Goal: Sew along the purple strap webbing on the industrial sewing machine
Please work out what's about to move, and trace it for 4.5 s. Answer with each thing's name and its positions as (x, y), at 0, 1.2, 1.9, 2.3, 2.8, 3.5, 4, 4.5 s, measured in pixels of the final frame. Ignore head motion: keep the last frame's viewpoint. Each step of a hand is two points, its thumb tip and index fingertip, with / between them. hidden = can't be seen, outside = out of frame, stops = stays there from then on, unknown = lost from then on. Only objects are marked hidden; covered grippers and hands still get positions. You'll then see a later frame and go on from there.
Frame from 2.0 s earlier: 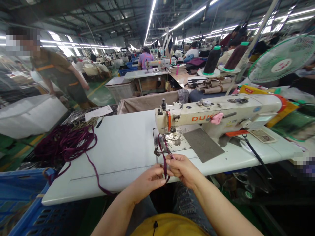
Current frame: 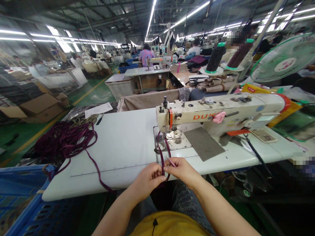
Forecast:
pink thread snips: (172, 163) (170, 168) (170, 166) (173, 169) (174, 177) (177, 167) (201, 138) (208, 124)
left hand: (164, 177)/(160, 178) (162, 163)/(161, 169) (165, 164)/(164, 170) (164, 164)/(163, 171) (159, 168)/(159, 164) (167, 175)/(167, 164) (163, 169)/(162, 162) (169, 168)/(167, 163)
right hand: (163, 168)/(165, 170) (172, 170)/(175, 172) (174, 168)/(176, 172) (168, 171)/(168, 174) (167, 178)/(167, 182) (175, 170)/(175, 169) (200, 141)/(198, 140) (199, 137)/(199, 135)

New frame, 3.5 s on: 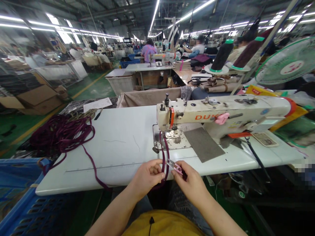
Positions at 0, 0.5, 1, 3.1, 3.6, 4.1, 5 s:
pink thread snips: (175, 168) (202, 139) (210, 124) stops
left hand: (165, 175)/(166, 163) (161, 169)/(160, 161) (167, 168)/(166, 163) unknown
right hand: (174, 170)/(173, 170) (201, 142)/(199, 140) (200, 138)/(199, 136) (166, 152)/(161, 146) (165, 152)/(162, 148) stops

